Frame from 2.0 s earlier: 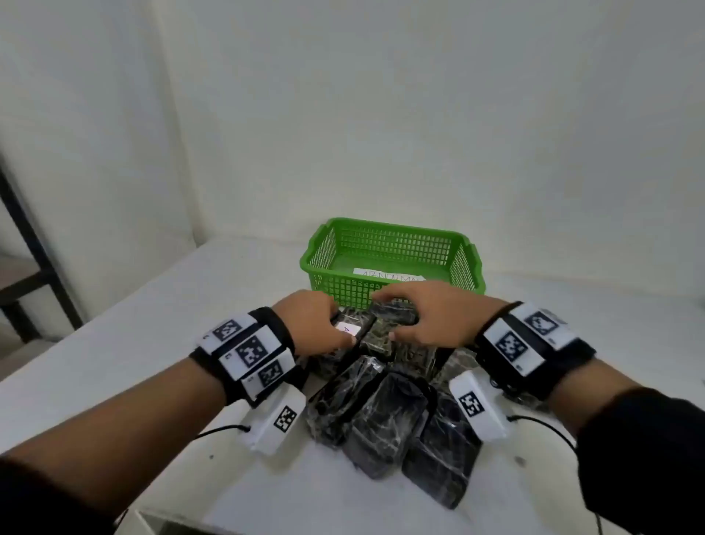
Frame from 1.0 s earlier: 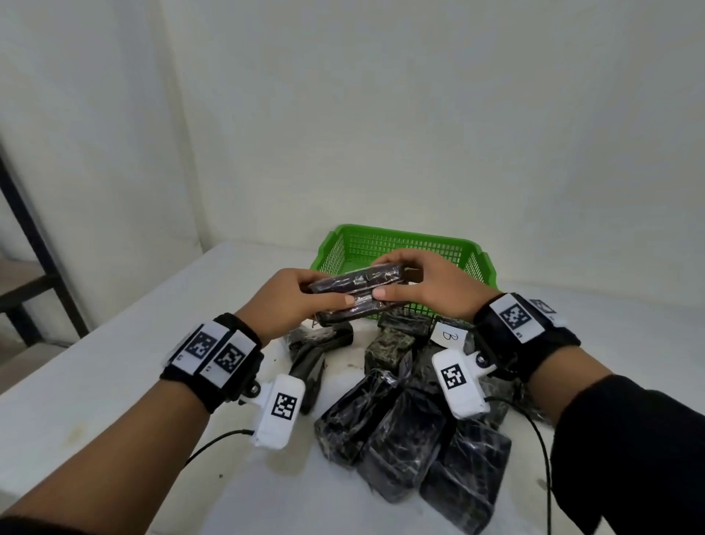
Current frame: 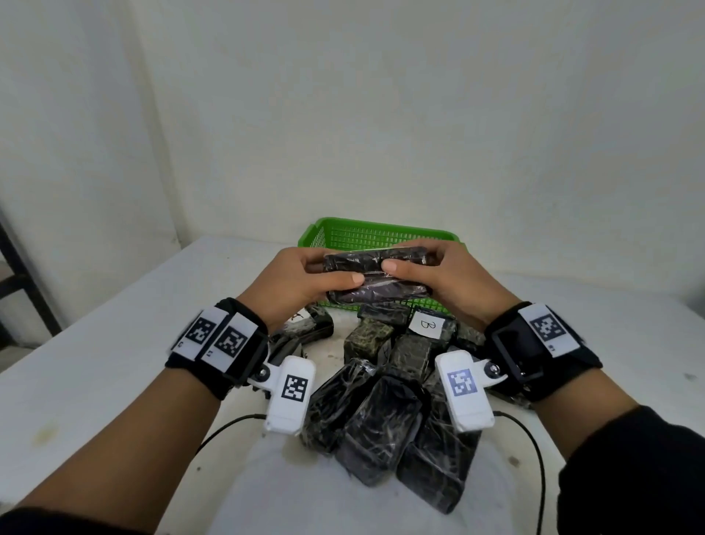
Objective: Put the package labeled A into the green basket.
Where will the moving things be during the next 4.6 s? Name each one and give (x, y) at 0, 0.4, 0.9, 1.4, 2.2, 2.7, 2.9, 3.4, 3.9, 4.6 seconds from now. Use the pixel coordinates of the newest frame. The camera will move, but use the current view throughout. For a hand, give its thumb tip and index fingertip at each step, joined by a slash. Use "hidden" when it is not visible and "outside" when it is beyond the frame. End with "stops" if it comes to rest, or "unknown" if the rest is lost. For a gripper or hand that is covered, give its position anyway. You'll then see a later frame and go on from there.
black plastic-wrapped package labeled A: (376, 275) (378, 275) (378, 277) (382, 284) (377, 278) (386, 289) (378, 273) (381, 278) (385, 287) (386, 289)
left hand: (362, 280)/(361, 261) (359, 290)/(359, 259) (369, 311)/(361, 251) (367, 281)/(364, 262) (361, 305)/(359, 254) (379, 293)/(373, 264) (368, 276)/(363, 263) (367, 302)/(362, 256) (369, 290)/(364, 271) (369, 292)/(366, 267)
right hand: (389, 270)/(387, 253) (391, 272)/(390, 250) (399, 273)/(390, 269) (391, 282)/(393, 263) (405, 265)/(391, 272) (402, 275)/(397, 265) (401, 288)/(395, 265) (404, 282)/(397, 260) (399, 287)/(395, 274) (401, 288)/(398, 271)

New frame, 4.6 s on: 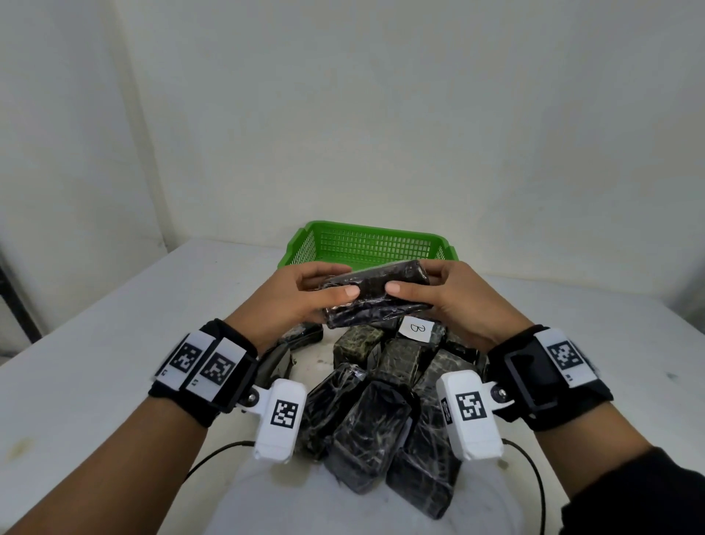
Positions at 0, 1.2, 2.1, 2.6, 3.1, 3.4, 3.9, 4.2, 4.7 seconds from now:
black plastic-wrapped package labeled A: (374, 293) (377, 292) (378, 283) (384, 288) (392, 281) (392, 281) (402, 262) (401, 268) (401, 271)
left hand: (358, 296)/(355, 271) (370, 294)/(372, 276) (382, 292)/(372, 265) (380, 279)/(373, 260) (392, 287)/(376, 235) (397, 279)/(397, 275) (398, 266)/(408, 266) (401, 272)/(406, 267) (398, 276)/(402, 267)
right hand: (390, 292)/(386, 275) (383, 284)/(371, 285) (379, 290)/(388, 264) (386, 293)/(387, 259) (400, 262)/(383, 274) (402, 271)/(381, 278) (402, 262)/(391, 265) (404, 260)/(389, 267) (406, 264)/(389, 270)

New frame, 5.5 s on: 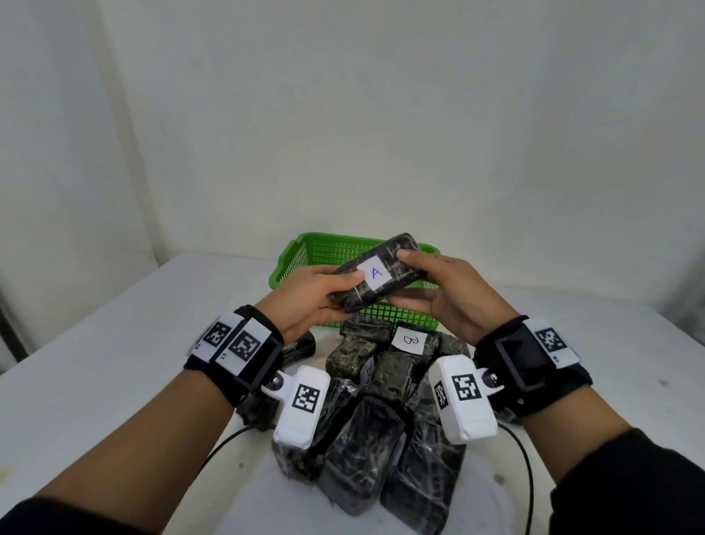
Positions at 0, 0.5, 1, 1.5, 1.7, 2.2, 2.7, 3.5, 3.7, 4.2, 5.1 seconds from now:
black plastic-wrapped package labeled A: (376, 272) (369, 259) (355, 234) (332, 249) (330, 253) (330, 255) stops
small gray wrapped package labeled A: (258, 407) (258, 407) (258, 407) (258, 407) (258, 407) (258, 407) (258, 407) (258, 407) (258, 407) (270, 378) (330, 286)
left hand: (362, 279)/(364, 279) (357, 251)/(357, 257) (322, 227)/(310, 232) (304, 247)/(296, 248) (302, 248)/(294, 247) (301, 249)/(292, 250) (303, 222)/(289, 218) (296, 287)/(276, 255) (294, 323)/(274, 288) (273, 394)/(251, 381) (326, 289)/(323, 275)
right hand: (398, 255)/(400, 258) (387, 241)/(382, 250) (367, 229)/(370, 232) (339, 244)/(342, 252) (342, 249)/(350, 257) (335, 253)/(353, 261) (339, 216)/(358, 219) (287, 286)/(313, 231) (279, 320)/(299, 255) (289, 388)/(271, 342) (343, 284)/(348, 271)

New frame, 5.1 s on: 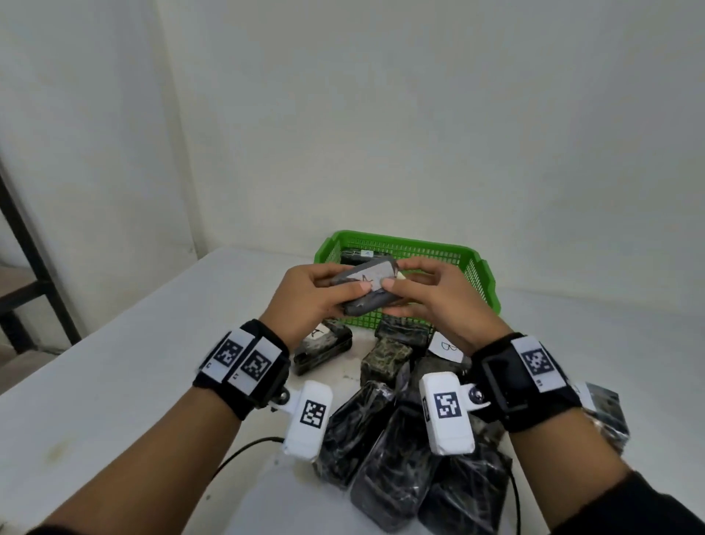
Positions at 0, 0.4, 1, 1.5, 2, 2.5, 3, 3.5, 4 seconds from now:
small gray wrapped package labeled A: (367, 286) (398, 285) (401, 279) (406, 282) (392, 280) (382, 275) (392, 280) stops
left hand: (367, 290)/(363, 275) (386, 287)/(387, 274) (389, 285)/(391, 272) (395, 289)/(399, 267) (385, 297)/(386, 263) (379, 292)/(378, 258) (386, 295)/(384, 262) (390, 294)/(384, 251) (386, 301)/(382, 258)
right hand: (385, 285)/(389, 272) (408, 287)/(412, 281) (406, 276)/(412, 269) (407, 273)/(413, 266) (406, 281)/(407, 273) (401, 280)/(402, 268) (395, 281)/(396, 271) (408, 274)/(406, 253) (408, 269)/(401, 268)

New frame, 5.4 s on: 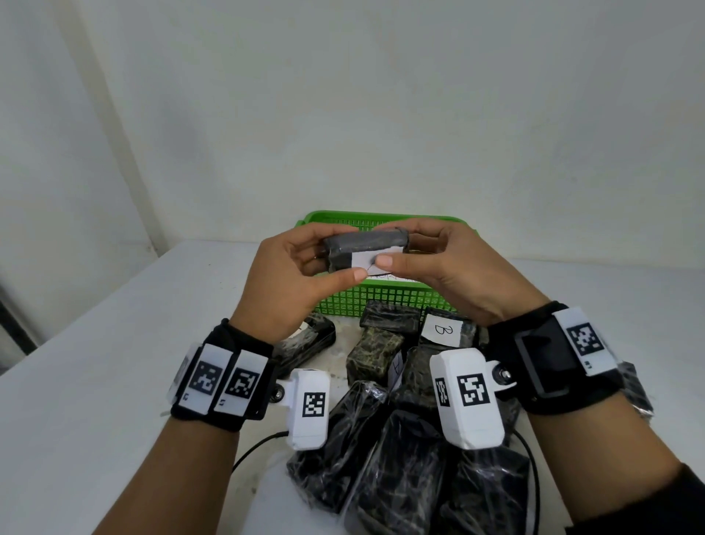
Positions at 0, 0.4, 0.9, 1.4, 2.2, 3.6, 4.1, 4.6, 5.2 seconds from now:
small gray wrapped package labeled A: (367, 252) (373, 264) (369, 252) (359, 253) (368, 256) (363, 254) (360, 265) stops
left hand: (363, 277)/(351, 233) (367, 293)/(365, 248) (363, 284)/(354, 236) (358, 281)/(355, 233) (376, 289)/(367, 242) (359, 271)/(349, 223) (369, 286)/(367, 243) stops
right hand: (375, 266)/(377, 234) (381, 260)/(382, 245) (389, 258)/(376, 240) (388, 230)/(378, 227) (366, 253)/(361, 252) (375, 242)/(369, 231) (362, 271)/(361, 248) (365, 273)/(364, 246) (379, 245)/(364, 252)

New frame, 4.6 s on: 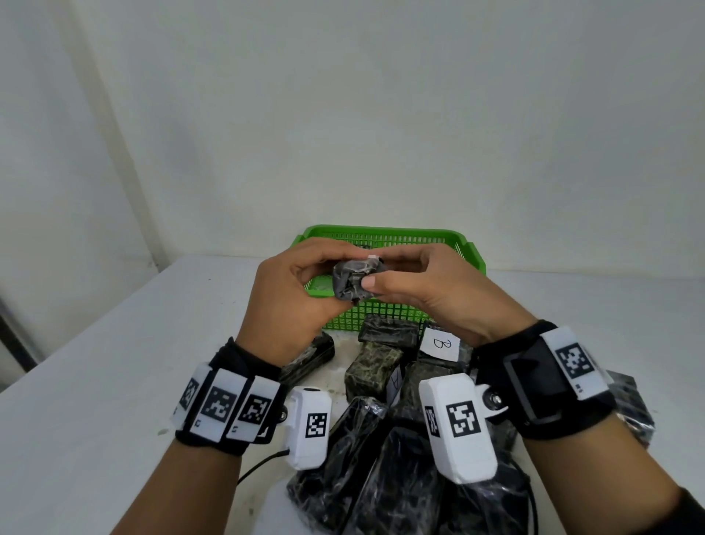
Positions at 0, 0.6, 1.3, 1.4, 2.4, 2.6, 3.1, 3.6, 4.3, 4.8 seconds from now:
small gray wrapped package labeled A: (358, 279) (361, 282) (387, 258) (383, 262) (399, 239) (398, 254) (390, 262) stops
left hand: (364, 300)/(363, 256) (367, 301)/(366, 257) (354, 266)/(360, 234) (374, 263)/(371, 234) (315, 237)/(308, 234) (303, 253)/(294, 249) (301, 259)/(295, 251) (314, 224)/(307, 219) (392, 261)/(366, 248) (463, 370)/(424, 331)
right hand: (361, 288)/(361, 261) (375, 261)/(361, 268) (396, 246)/(417, 236) (392, 252)/(412, 241) (404, 233)/(410, 236) (407, 249)/(412, 254) (396, 259)/(406, 260) (389, 213)/(406, 217) (409, 251)/(434, 192) (470, 361)/(477, 281)

